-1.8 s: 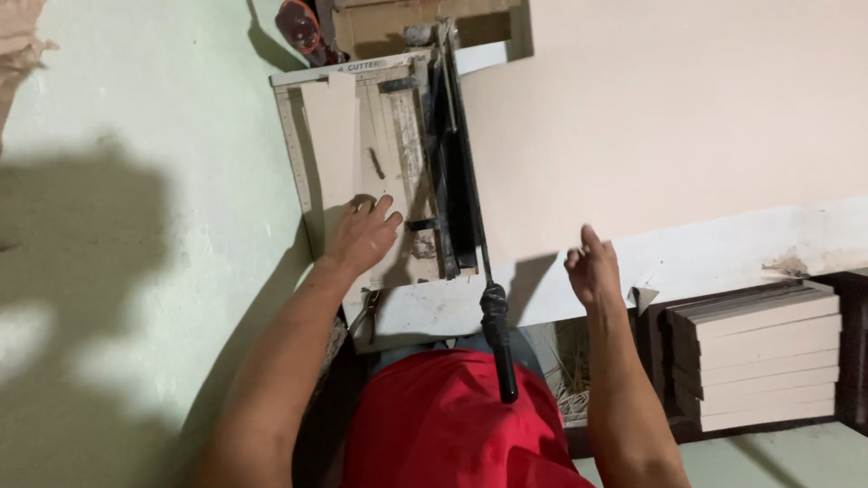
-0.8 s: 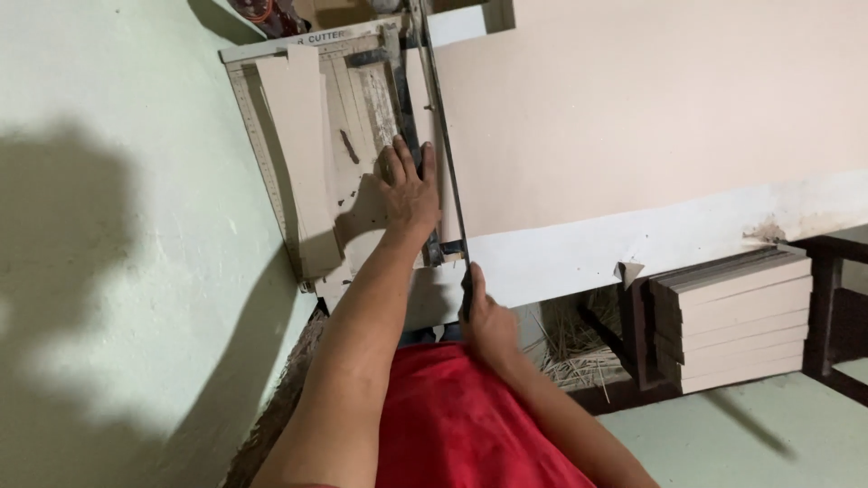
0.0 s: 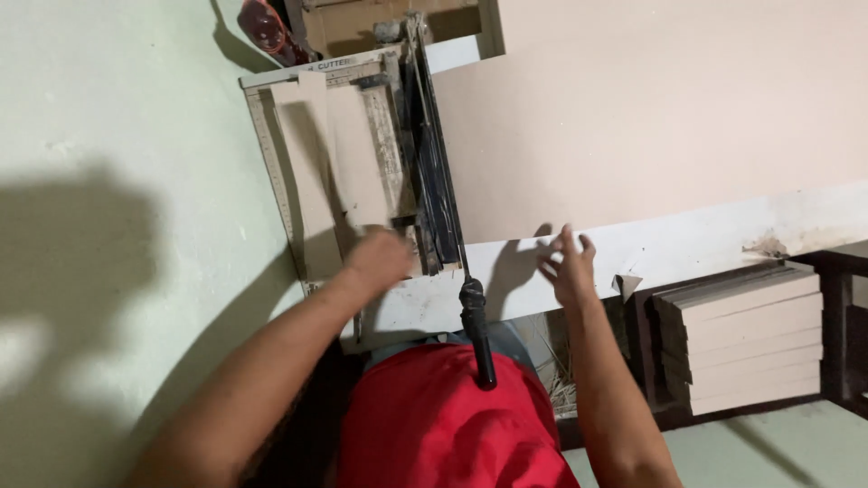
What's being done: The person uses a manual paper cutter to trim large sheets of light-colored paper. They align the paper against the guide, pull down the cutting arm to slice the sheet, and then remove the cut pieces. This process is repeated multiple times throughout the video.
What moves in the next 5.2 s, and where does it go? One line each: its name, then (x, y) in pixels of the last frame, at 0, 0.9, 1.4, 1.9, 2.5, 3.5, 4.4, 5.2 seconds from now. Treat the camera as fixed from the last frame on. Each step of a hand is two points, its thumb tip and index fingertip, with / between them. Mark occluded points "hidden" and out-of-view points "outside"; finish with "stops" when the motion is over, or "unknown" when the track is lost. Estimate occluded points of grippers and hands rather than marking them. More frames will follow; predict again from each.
large cream paper sheet: (651, 136) (651, 136) (651, 136) (666, 126) (645, 127) stops
paper cutter blade arm with black handle: (458, 237) (458, 237) (448, 203) (460, 231) stops
cream paper strip: hidden hidden (427, 149) (338, 165) hidden hidden hidden hidden
left hand: (404, 259)/(401, 263) (433, 224)/(420, 161) (439, 215)/(428, 161) (362, 246)/(361, 252) (436, 221)/(422, 159) (443, 252)/(442, 245) (433, 216)/(421, 156) (445, 228)/(456, 208)
right hand: (568, 225)/(576, 236) (471, 275)/(487, 250) (453, 318)/(478, 269) (566, 214)/(571, 230) (517, 226)/(513, 247) (527, 247)/(532, 252) (494, 245)/(500, 250) (505, 267)/(499, 262)

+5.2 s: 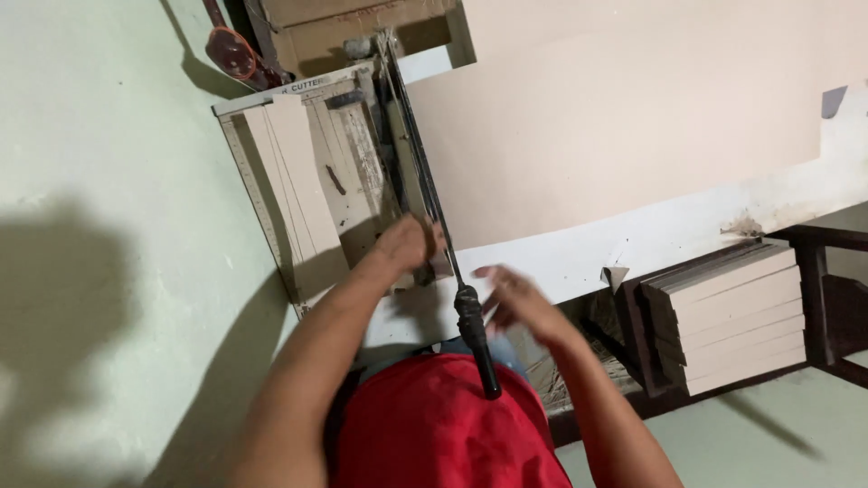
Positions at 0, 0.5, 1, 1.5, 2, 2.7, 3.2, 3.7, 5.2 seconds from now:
large cream paper sheet: (624, 130) (614, 146) (607, 129) (607, 129) (607, 129) (588, 130) (595, 132) stops
paper cutter blade arm with black handle: (448, 241) (448, 241) (448, 241) (434, 209) (450, 246) (450, 246) (437, 213) (448, 244) (435, 205)
cream paper strip: (411, 183) (305, 191) hidden hidden hidden hidden hidden hidden hidden
cream paper strip: hidden hidden hidden (409, 161) (367, 187) hidden hidden hidden hidden
left hand: (431, 242)/(439, 221) (353, 257)/(368, 243) (422, 233)/(400, 175) (421, 231)/(403, 170) (392, 268)/(393, 273) (427, 229)/(407, 170) (423, 234)/(405, 173) (424, 215)/(437, 207) (422, 233)/(406, 170)
right hand: (493, 276)/(487, 271) (532, 237)/(535, 249) (479, 256)/(488, 260) (454, 319)/(464, 277) (554, 229)/(569, 238) (521, 230)/(518, 232) (454, 332)/(465, 282) (485, 299)/(480, 284) (460, 314)/(467, 274)

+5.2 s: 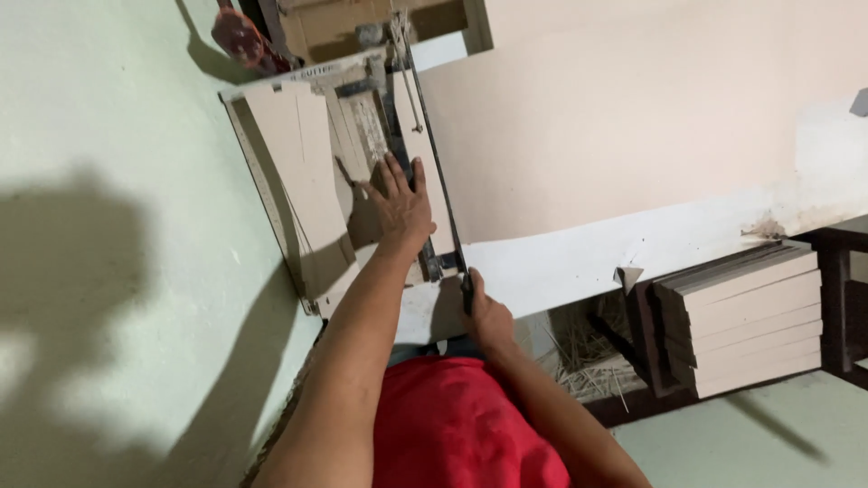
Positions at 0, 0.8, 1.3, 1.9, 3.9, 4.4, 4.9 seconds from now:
large cream paper sheet: (610, 129) (624, 144) (603, 138) (603, 138) (603, 138) (603, 138) (586, 152)
paper cutter blade arm with black handle: (445, 198) (457, 237) (457, 237) (450, 217) (458, 239) stops
cream paper strip: (422, 156) (320, 180) hidden hidden hidden hidden hidden
left hand: (431, 226)/(416, 161) (348, 253)/(357, 246) (432, 221)/(414, 166) (432, 228)/(415, 168) (332, 252)/(331, 244) (338, 202)/(283, 163) (385, 203)/(372, 159)
right hand: (467, 311)/(475, 271) (584, 222)/(583, 242) (522, 227)/(515, 248) (458, 317)/(472, 284) unknown

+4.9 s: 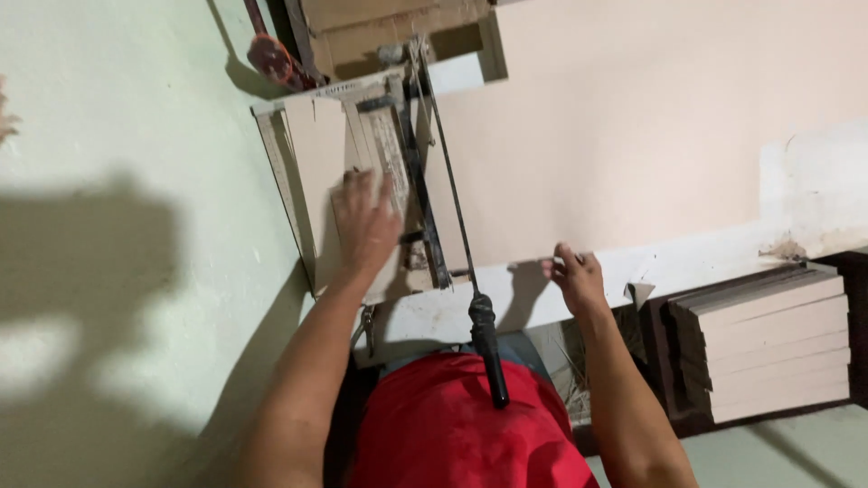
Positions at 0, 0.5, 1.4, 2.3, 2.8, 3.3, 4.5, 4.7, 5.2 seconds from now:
large cream paper sheet: (594, 165) (585, 153) (585, 153) (585, 153) (585, 153) (585, 153) (655, 140) (667, 138) (665, 139)
paper cutter blade arm with black handle: (468, 248) (468, 248) (468, 248) (468, 248) (459, 213) (468, 250) stops
cream paper strip: hidden hidden hidden hidden (435, 170) (436, 192) hidden hidden hidden
left hand: (399, 211)/(388, 170) (441, 238)/(425, 180) (421, 222)/(432, 207) (446, 235)/(431, 175) (444, 239)/(434, 176) (462, 249)/(464, 238) (347, 224)/(300, 196) (366, 240)/(305, 212) (366, 254)/(316, 216)
right hand: (564, 244)/(570, 254) (536, 237)/(535, 260) (498, 302)/(494, 288) (531, 246)/(527, 264) (475, 317)/(483, 284) (494, 317)/(489, 291) unknown

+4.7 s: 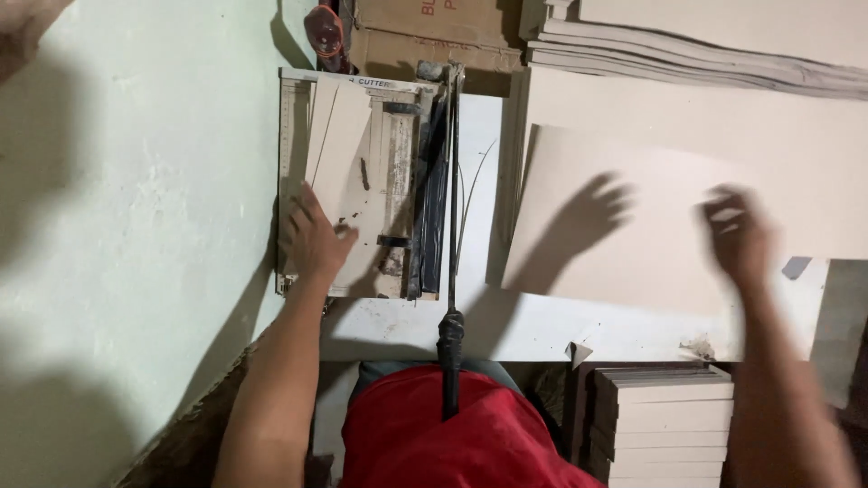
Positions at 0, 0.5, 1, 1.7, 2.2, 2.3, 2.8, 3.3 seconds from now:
large cream paper sheet: (637, 224) (636, 224) (557, 218) (565, 205) (565, 205) (565, 205) (560, 222) (550, 209)
paper cutter blade arm with black handle: (452, 264) (452, 264) (452, 264) (450, 243) (447, 262) stops
cream paper strip: hidden hidden hidden hidden (437, 189) (432, 204) (336, 175) hidden
left hand: (354, 229)/(303, 183) (350, 243)/(314, 190) (414, 263)/(417, 216) (423, 254)/(428, 193) (433, 267)/(451, 233) (431, 273)/(437, 263) (352, 248)/(356, 243) (428, 256)/(432, 194)
right hand: (704, 217)/(717, 199) (568, 282)/(567, 293) (489, 281)/(485, 290) (414, 344)/(453, 306) (443, 343)/(468, 309) (477, 318)/(474, 303) (530, 289)/(525, 300) (506, 279)/(494, 299)

